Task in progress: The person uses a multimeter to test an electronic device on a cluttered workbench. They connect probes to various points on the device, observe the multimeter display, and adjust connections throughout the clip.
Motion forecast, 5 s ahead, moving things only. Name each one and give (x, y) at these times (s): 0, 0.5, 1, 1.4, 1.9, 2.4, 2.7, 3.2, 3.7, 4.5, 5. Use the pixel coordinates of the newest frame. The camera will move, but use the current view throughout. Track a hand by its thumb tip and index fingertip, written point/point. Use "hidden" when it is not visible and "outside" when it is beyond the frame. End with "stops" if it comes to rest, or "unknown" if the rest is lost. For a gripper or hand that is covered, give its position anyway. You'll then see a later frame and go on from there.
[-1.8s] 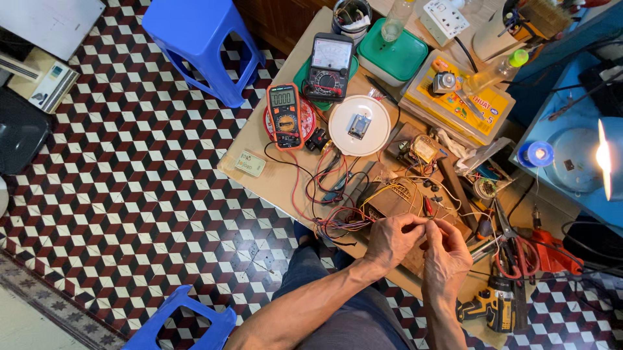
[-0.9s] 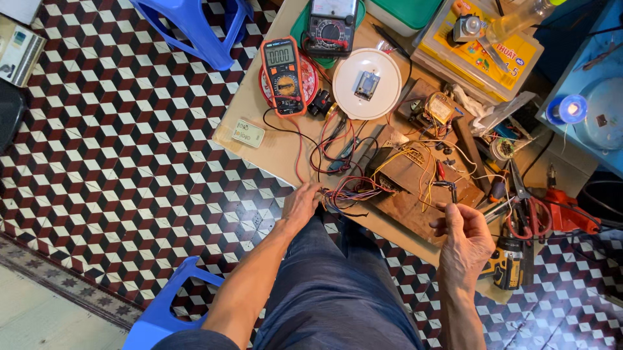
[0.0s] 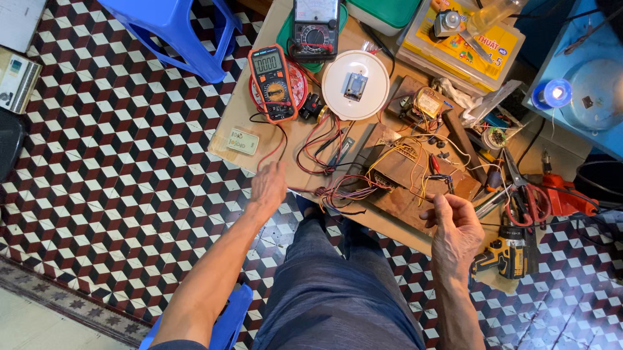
red multimeter probe: (326, 141) (326, 141) (323, 144) (334, 164) (298, 124) (386, 99) (397, 152) (474, 161) (444, 180) (417, 213) (422, 208)
black multimeter probe: hidden hidden (306, 179) (273, 144) (304, 159) (364, 137) (410, 197) (485, 208) (439, 193) (419, 211) (431, 221)
yellow transformer wire: (423, 185) (421, 178) (430, 186) (433, 190) (433, 194) (425, 186) (423, 186) (418, 176) (413, 168) (418, 182) (433, 177)
left hand: (283, 181)/(283, 168) (317, 196)/(316, 183) (304, 185)/(300, 179) (251, 142)/(262, 148) (293, 158)/(311, 131) (342, 167)/(366, 146) (405, 220)/(439, 184) (461, 303)/(494, 277) (371, 315)/(380, 310) (411, 216)/(407, 211) (441, 208)/(434, 206)
right hand: (441, 199)/(438, 199) (441, 196)/(436, 197) (452, 198)/(448, 199) (461, 193)/(456, 193) (461, 192)/(456, 192) (459, 190)/(453, 191) (452, 193)/(445, 194) (439, 193)/(430, 192) (442, 182)/(432, 186) (432, 198)/(426, 201) (442, 197)/(432, 199)

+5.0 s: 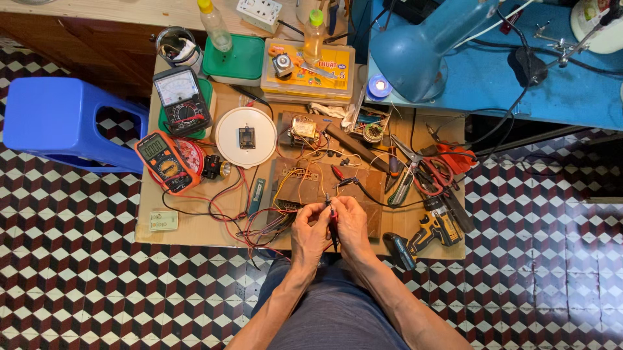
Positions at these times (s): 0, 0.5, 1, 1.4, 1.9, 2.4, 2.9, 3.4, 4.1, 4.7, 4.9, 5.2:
red multimeter probe: (335, 214) (343, 212) (359, 211) (353, 216) (348, 214) (350, 215) (355, 207) (356, 208) (350, 212) stops
black multimeter probe: (332, 224) (337, 211) (332, 199) (325, 195) (316, 203) (323, 200) (329, 203) (331, 212) stops
yellow transformer wire: (322, 185) (326, 186) (339, 199) (336, 201) (332, 199) (336, 189) (337, 189) (337, 190) (335, 186) stops
left hand: (329, 210)/(328, 209) (340, 208)/(337, 206) (335, 201)/(332, 198) (327, 195)/(326, 190) (322, 194)/(320, 194) (336, 191)/(331, 189) (333, 187)/(340, 192) (331, 189)/(339, 192) (332, 189)/(338, 188) stops
right hand: (336, 199)/(332, 204) (346, 193)/(341, 198) (351, 189)/(348, 193) (345, 190)/(340, 190) (341, 188)/(338, 190) (343, 188)/(340, 188) (345, 185)/(343, 189) (346, 186)/(343, 189) (344, 187)/(340, 189) stops

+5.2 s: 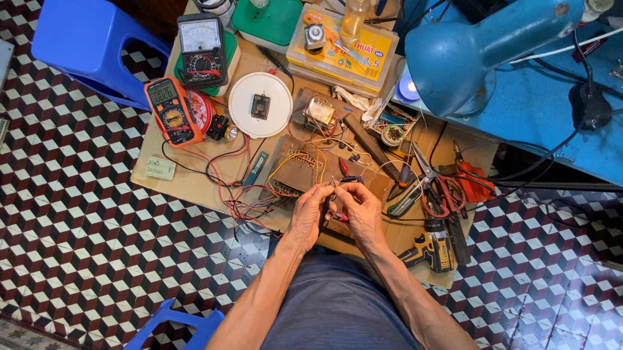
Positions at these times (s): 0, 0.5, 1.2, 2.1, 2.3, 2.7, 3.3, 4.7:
red multimeter probe: (341, 216) (341, 215) (360, 207) (390, 201) (388, 195) (385, 192) (388, 180) (399, 187)
black multimeter probe: (324, 210) (323, 210) (321, 205) (326, 190) (331, 192) (330, 192) (332, 190) (333, 187)
yellow transformer wire: (333, 185) (332, 185) (331, 185) (326, 172) (328, 172) (323, 170) stops
right hand: (339, 190)/(339, 190) (339, 190)/(339, 190) (358, 190)/(351, 196) (389, 212)/(388, 207) (387, 208)/(388, 205) (387, 202)/(388, 200) (391, 190)/(387, 182) (391, 189)/(398, 178)

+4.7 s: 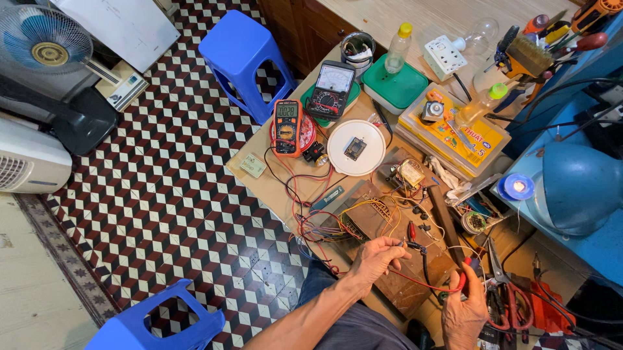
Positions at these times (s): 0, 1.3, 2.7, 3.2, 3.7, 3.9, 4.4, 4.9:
red multimeter probe: (462, 275) (450, 262) (451, 260) (443, 257) (442, 258) (443, 260) (443, 265) (446, 265)
right hand: (453, 274)/(464, 266) (454, 264)/(441, 263) (453, 263)/(442, 262) (448, 259)/(436, 259) (447, 260)/(436, 260) (448, 261)/(439, 257) (444, 265)/(439, 262) (446, 267)/(442, 260)

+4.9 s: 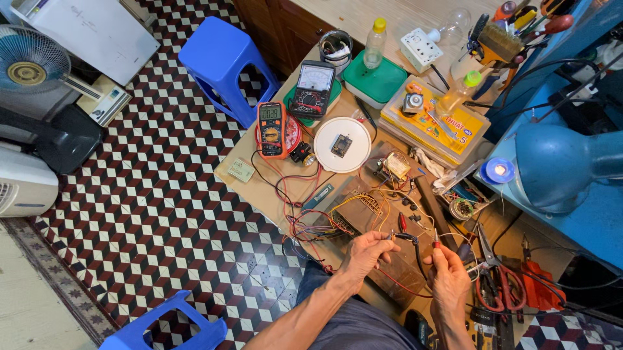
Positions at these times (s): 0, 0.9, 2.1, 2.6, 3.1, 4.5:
red multimeter probe: (437, 249) (438, 246) (438, 260) (442, 266) (436, 268) (436, 264)
black multimeter probe: (386, 238) (382, 235) (359, 248) (354, 245) (361, 250) (380, 241)
yellow transformer wire: (384, 218) hidden (383, 245) (384, 246) (385, 245) (387, 220)
left hand: (390, 243)/(391, 241) (386, 239)/(389, 237) (369, 232)/(373, 228) (363, 226)/(366, 223) (372, 233)/(375, 230) (385, 243)/(387, 239)
right hand: (437, 251)/(434, 245) (439, 248)/(438, 240) (445, 250)/(446, 246) (450, 255)/(451, 251) (443, 252)/(445, 242) (441, 256)/(439, 243)

